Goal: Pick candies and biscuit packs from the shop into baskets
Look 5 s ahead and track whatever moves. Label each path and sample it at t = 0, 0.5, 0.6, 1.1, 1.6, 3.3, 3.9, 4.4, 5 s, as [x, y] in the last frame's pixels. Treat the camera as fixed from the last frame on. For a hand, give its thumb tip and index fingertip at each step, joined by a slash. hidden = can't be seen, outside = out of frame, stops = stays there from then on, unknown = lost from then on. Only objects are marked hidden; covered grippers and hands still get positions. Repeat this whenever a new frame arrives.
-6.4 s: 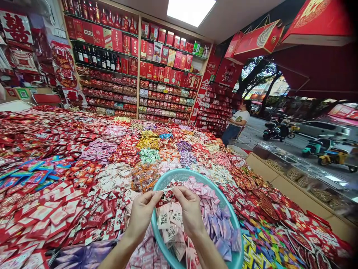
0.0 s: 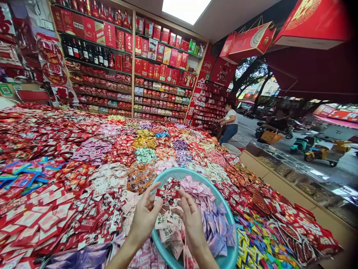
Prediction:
red and white cartoon candy packet: [167, 196] [170, 204] [171, 205] [171, 200] [170, 206] hidden hidden hidden hidden
red packet with white label: hidden hidden hidden hidden hidden hidden [116, 186] [138, 197] [109, 186]
left hand: [164, 198]/[161, 183] [170, 202]/[171, 206] [170, 202]/[171, 207] [170, 199]/[171, 199] [174, 213]/[170, 213] unknown
right hand: [183, 199]/[178, 190] [173, 209]/[172, 205] [173, 209]/[172, 207] [175, 204]/[174, 202] [172, 203]/[172, 205] [186, 191]/[186, 188] [170, 194]/[170, 190] [149, 189]/[147, 194] [158, 194]/[155, 195]

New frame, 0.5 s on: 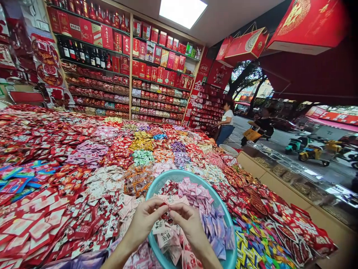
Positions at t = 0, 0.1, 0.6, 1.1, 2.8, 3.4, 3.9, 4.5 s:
red packet with white label: hidden hidden hidden hidden hidden [113, 190] [135, 201] [106, 191]
left hand: [167, 206]/[169, 211] [168, 206]/[169, 211] [168, 203]/[169, 203] [172, 218]/[168, 218] unknown
right hand: [171, 213]/[170, 209] [171, 214]/[170, 211] [173, 208]/[172, 206] [170, 208]/[170, 209] [184, 194]/[184, 191] [168, 197]/[168, 194] [146, 193]/[144, 198] [156, 198]/[152, 200]

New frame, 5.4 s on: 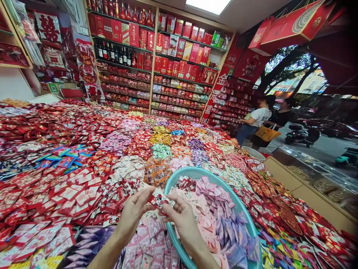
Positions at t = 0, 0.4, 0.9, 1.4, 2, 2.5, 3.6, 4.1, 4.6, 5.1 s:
red and white cartoon candy packet: [159, 200] [161, 205] [169, 208] [173, 201] [181, 201] [186, 197] [183, 180] hidden hidden hidden
left hand: [151, 192]/[155, 189] [157, 197]/[156, 202] [164, 199]/[162, 203] [169, 196]/[168, 200] [179, 197]/[179, 197] [182, 193]/[181, 194] [96, 208]/[97, 206] [114, 197]/[118, 190] [116, 196]/[120, 188] [121, 183]/[120, 186]
right hand: [163, 204]/[164, 198] [170, 203]/[167, 204] [178, 203]/[174, 209] [177, 201]/[176, 198] [185, 198]/[183, 198] [192, 191]/[190, 197] [182, 177]/[183, 177] [182, 180]/[182, 175] [189, 180]/[188, 178] [184, 182]/[182, 181]

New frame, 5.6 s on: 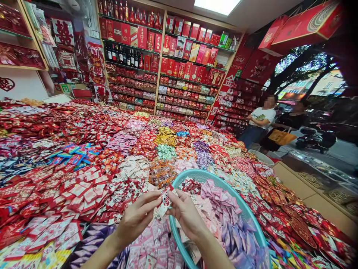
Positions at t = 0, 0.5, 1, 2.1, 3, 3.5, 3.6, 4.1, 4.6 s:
red and white cartoon candy packet: [164, 200] [167, 201] [172, 204] [173, 212] [202, 186] hidden hidden hidden hidden
left hand: [154, 210]/[164, 202] [169, 206]/[166, 205] [169, 201]/[170, 204] [171, 206]/[169, 205] [114, 195]/[112, 192] [118, 197]/[116, 193] [122, 197]/[120, 191] [128, 192]/[125, 184] [161, 207]/[162, 186]
right hand: [170, 191]/[168, 194] [175, 196]/[171, 199] [177, 198]/[173, 201] [177, 210]/[173, 214] [204, 187]/[203, 186] [198, 187]/[196, 182] [198, 188]/[196, 183] [198, 184]/[197, 179] [163, 195]/[162, 198]

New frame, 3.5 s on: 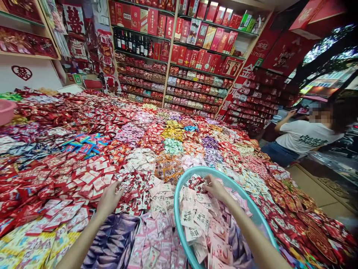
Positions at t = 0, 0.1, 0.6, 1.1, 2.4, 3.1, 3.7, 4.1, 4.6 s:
red and white cartoon candy packet: hidden hidden hidden [169, 193] [171, 211] [173, 208] [215, 183] hidden hidden
left hand: [124, 188]/[122, 184] [128, 188]/[126, 182] [133, 184]/[131, 175] [166, 204]/[168, 183] [168, 208]/[167, 205] [170, 206]/[169, 211] [115, 188]/[117, 187] [124, 190]/[123, 191] [132, 196]/[140, 186]
right hand: [204, 185]/[203, 179] [205, 185]/[203, 180] [205, 182]/[204, 177] [169, 193]/[167, 195] [180, 207]/[178, 216] [176, 211]/[174, 218] [214, 181]/[216, 187] [211, 182]/[212, 187] [205, 184]/[204, 185]

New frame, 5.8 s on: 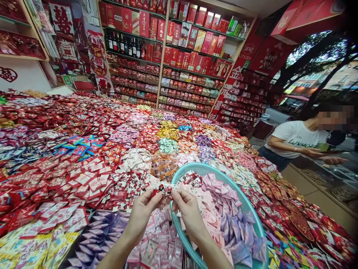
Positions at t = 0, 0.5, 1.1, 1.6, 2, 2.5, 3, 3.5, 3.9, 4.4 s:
red and white cartoon candy packet: [163, 191] [159, 196] [162, 202] [208, 179] hidden hidden hidden hidden hidden hidden
red and white cartoon candy packet: hidden hidden hidden hidden hidden hidden [139, 194] [159, 204] [162, 200] [163, 202]
left hand: [161, 194]/[164, 198] [167, 199]/[164, 208] [161, 196]/[160, 202] [127, 184]/[128, 182] [103, 188]/[104, 186] [137, 194]/[131, 200] [144, 192]/[138, 200] [155, 202]/[147, 208] [162, 204]/[163, 209] [160, 201]/[159, 213]
right hand: [174, 190]/[171, 201] [170, 194]/[168, 205] [166, 201]/[165, 211] [209, 176]/[211, 183] [203, 178]/[207, 185] [200, 178]/[201, 180] [205, 179]/[205, 179] [167, 196]/[165, 204] [172, 197]/[169, 204] [173, 203]/[173, 213]

